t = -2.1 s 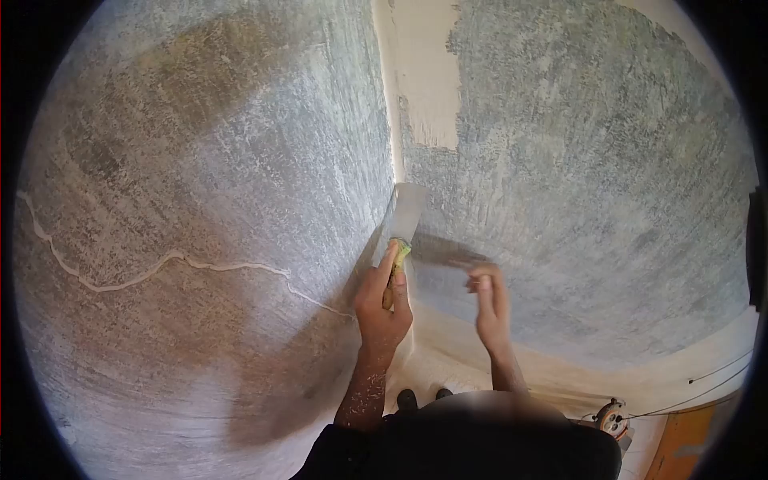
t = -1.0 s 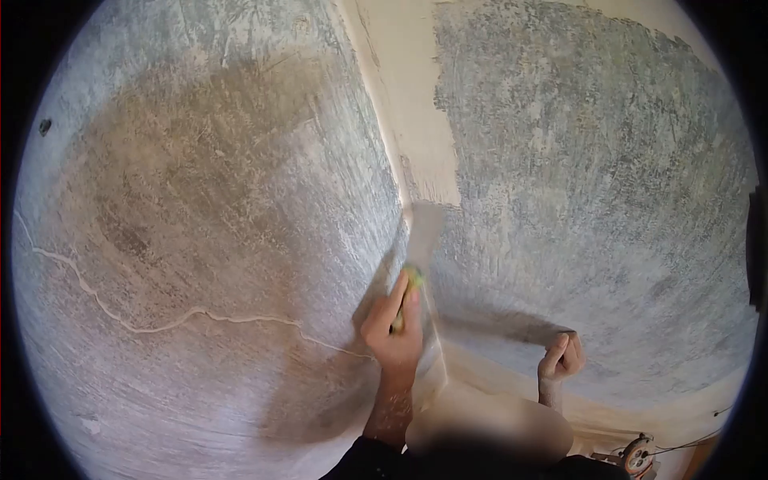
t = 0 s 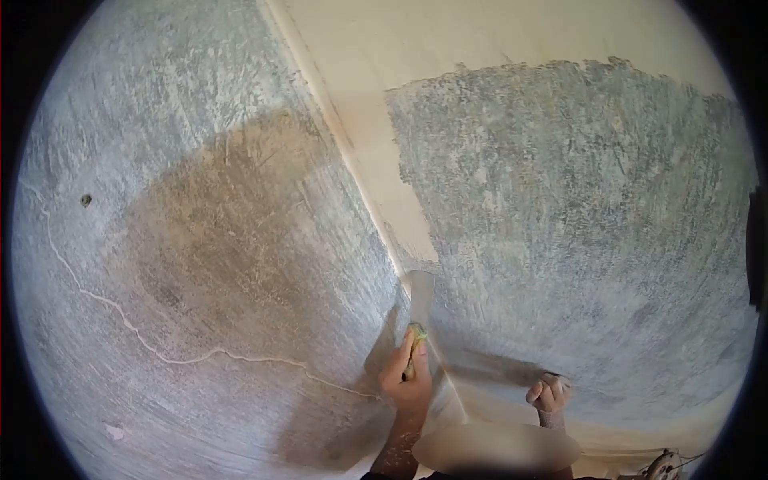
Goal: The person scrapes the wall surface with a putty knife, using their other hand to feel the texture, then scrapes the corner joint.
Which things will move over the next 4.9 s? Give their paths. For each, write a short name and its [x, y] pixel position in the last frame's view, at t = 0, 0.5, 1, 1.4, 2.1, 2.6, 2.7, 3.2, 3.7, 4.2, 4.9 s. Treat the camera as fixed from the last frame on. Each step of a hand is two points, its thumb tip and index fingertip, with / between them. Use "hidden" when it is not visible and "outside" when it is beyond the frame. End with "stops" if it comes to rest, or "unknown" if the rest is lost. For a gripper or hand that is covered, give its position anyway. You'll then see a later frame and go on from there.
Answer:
putty knife with green handle: [418, 326] [405, 316] [407, 312] [393, 271] [409, 321] [395, 308] [390, 322] [414, 327] [406, 316] [403, 327] [410, 315]
left hand: [416, 336]/[407, 320] [400, 333]/[391, 316] [404, 333]/[392, 321] [397, 299]/[383, 280] [406, 337]/[398, 321] [397, 329]/[386, 311] [391, 340]/[380, 322] [418, 347]/[409, 328] [410, 335]/[400, 315] [406, 348]/[397, 329] [411, 335]/[400, 313]
right hand: [539, 383]/[539, 385] [539, 383]/[539, 388] [538, 385]/[538, 390] [542, 385]/[541, 391] [544, 372]/[540, 386] [526, 345]/[529, 368] [524, 341]/[529, 364] [520, 342]/[525, 365] [515, 344]/[520, 364] [514, 351]/[518, 358] [516, 377]/[557, 356]

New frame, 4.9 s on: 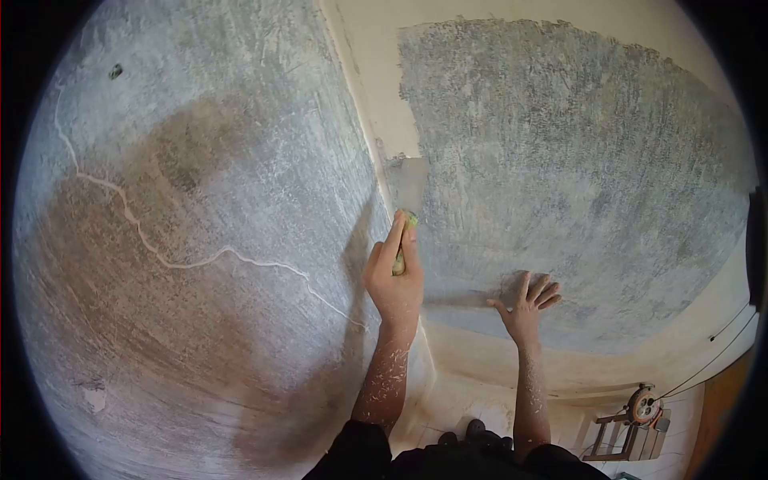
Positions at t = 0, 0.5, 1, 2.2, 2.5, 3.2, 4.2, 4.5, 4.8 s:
putty knife with green handle: [407, 214] [415, 210] [424, 226] [425, 223] [432, 235] [426, 222] [414, 219] [411, 216] [408, 211]
left hand: [408, 234]/[398, 212] [419, 233]/[407, 212] [427, 245]/[416, 226] [427, 233]/[413, 218] [433, 245]/[417, 230] [431, 239]/[414, 222] [414, 237]/[402, 226] [413, 232]/[400, 219] [409, 230]/[396, 218]

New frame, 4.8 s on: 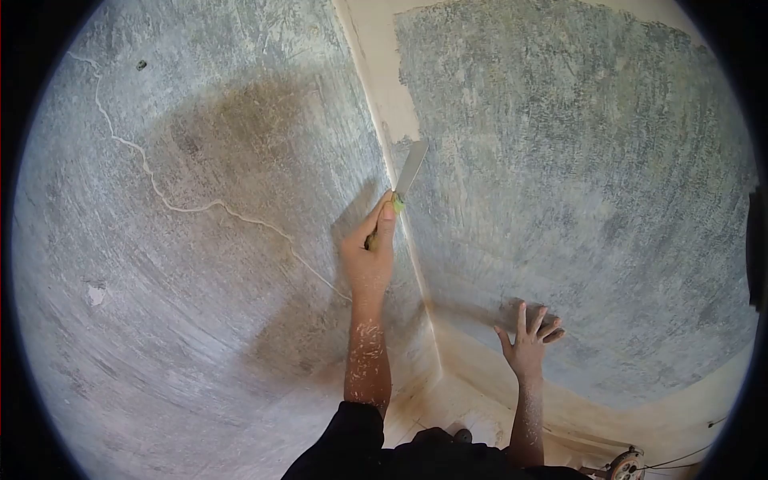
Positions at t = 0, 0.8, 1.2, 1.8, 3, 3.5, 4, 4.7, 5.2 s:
putty knife with green handle: [398, 197] [422, 198] [424, 198] [413, 184] [399, 186] [418, 214] [400, 186] [376, 173] [395, 210]
left hand: [393, 215]/[388, 202] [422, 221]/[413, 198] [423, 217]/[418, 197] [417, 204]/[412, 185] [400, 209]/[393, 187] [416, 223]/[406, 200] [398, 203]/[391, 181] [375, 194]/[369, 176] [391, 219]/[384, 200]

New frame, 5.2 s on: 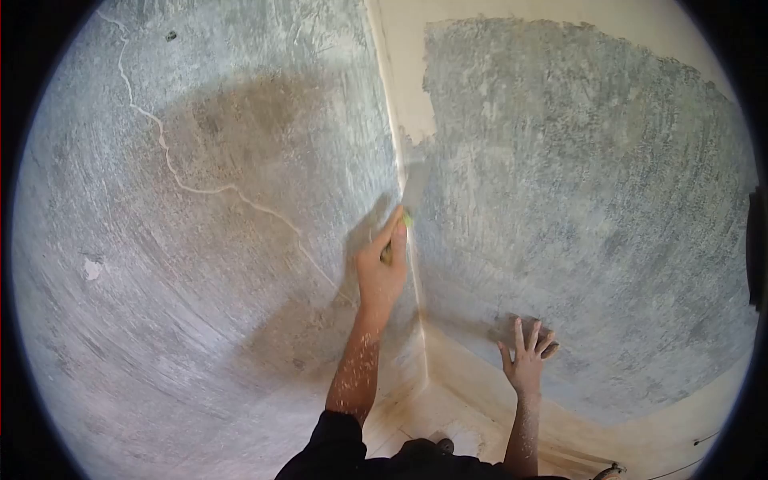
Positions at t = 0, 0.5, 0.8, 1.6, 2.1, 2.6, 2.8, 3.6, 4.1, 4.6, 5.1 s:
putty knife with green handle: [406, 214] [407, 205] [407, 213] [397, 199] [401, 214] [393, 181] [401, 212] [409, 213] [399, 171] [403, 199] [410, 171]
left hand: [401, 222]/[395, 202] [404, 219]/[398, 199] [405, 221]/[400, 199] [396, 219]/[392, 198] [398, 227]/[397, 206] [394, 197]/[391, 177] [396, 229]/[397, 211] [407, 223]/[408, 203] [396, 186]/[397, 168] [402, 214]/[405, 197] [408, 190]/[409, 174]
right hand: [502, 347]/[518, 321] [499, 342]/[513, 321] [501, 343]/[514, 321] [541, 287]/[570, 261] [547, 213]/[565, 172] unknown

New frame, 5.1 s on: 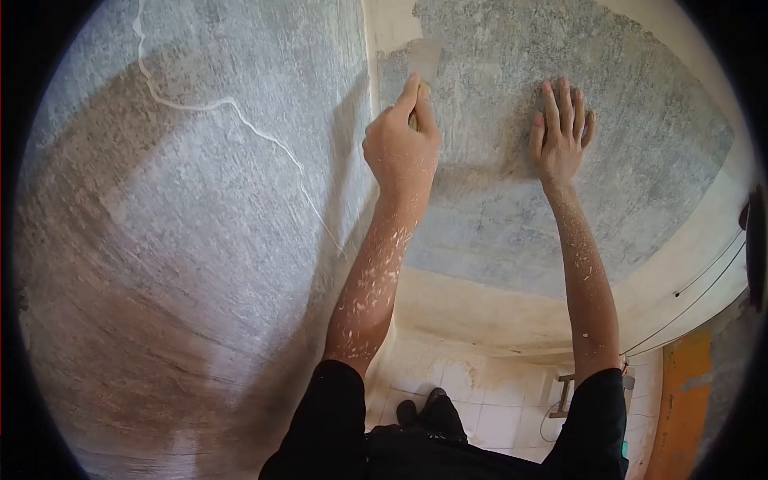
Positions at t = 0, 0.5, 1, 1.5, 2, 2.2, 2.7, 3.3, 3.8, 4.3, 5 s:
putty knife with green handle: [420, 83] [404, 99] [414, 96] [411, 75] [413, 105] [414, 47] [416, 76] [416, 65] [409, 183] [398, 197] [380, 57]
left hand: [426, 99]/[413, 89] [410, 112]/[399, 95] [420, 117]/[409, 103] [414, 88]/[404, 69] [417, 107]/[407, 91] [417, 59]/[408, 44] [422, 92]/[412, 76] [422, 84]/[412, 67] [414, 195]/[407, 177] [402, 209]/[395, 192] [384, 68]/[364, 53]
right hand: [538, 115]/[547, 87] [539, 117]/[546, 87] [540, 115]/[546, 85] [539, 118]/[545, 87] [540, 119]/[546, 85] [539, 121]/[546, 86] [538, 121]/[546, 86] [537, 119]/[546, 86] [540, 118]/[548, 87] [523, 186]/[544, 153] [521, 249]/[540, 224]

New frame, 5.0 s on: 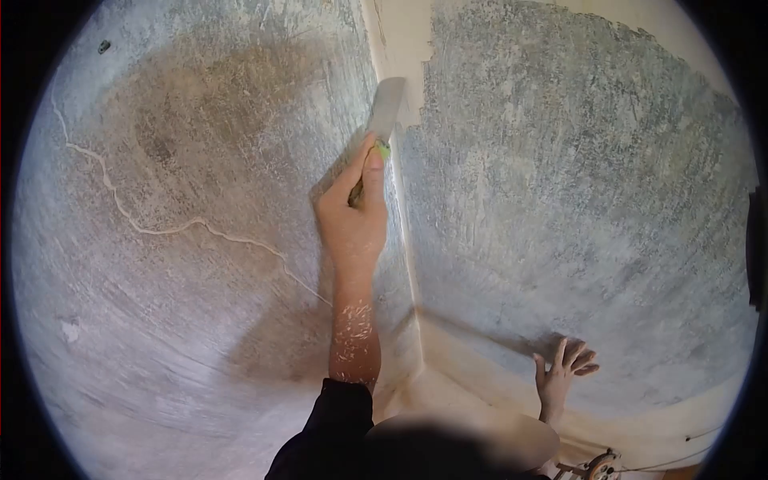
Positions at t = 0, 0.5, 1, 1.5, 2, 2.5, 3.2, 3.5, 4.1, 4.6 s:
putty knife with green handle: [378, 143] [386, 188] [392, 221] [384, 170] [377, 114] [390, 181] [410, 233] [387, 128] [405, 204] [395, 172]
left hand: [377, 160]/[363, 135] [382, 197]/[375, 184] [385, 225]/[381, 207] [382, 186]/[377, 165] [379, 140]/[375, 118] [387, 197]/[384, 173] [408, 241]/[403, 215] [390, 158]/[380, 133] [402, 212]/[395, 187] [393, 190]/[388, 166]

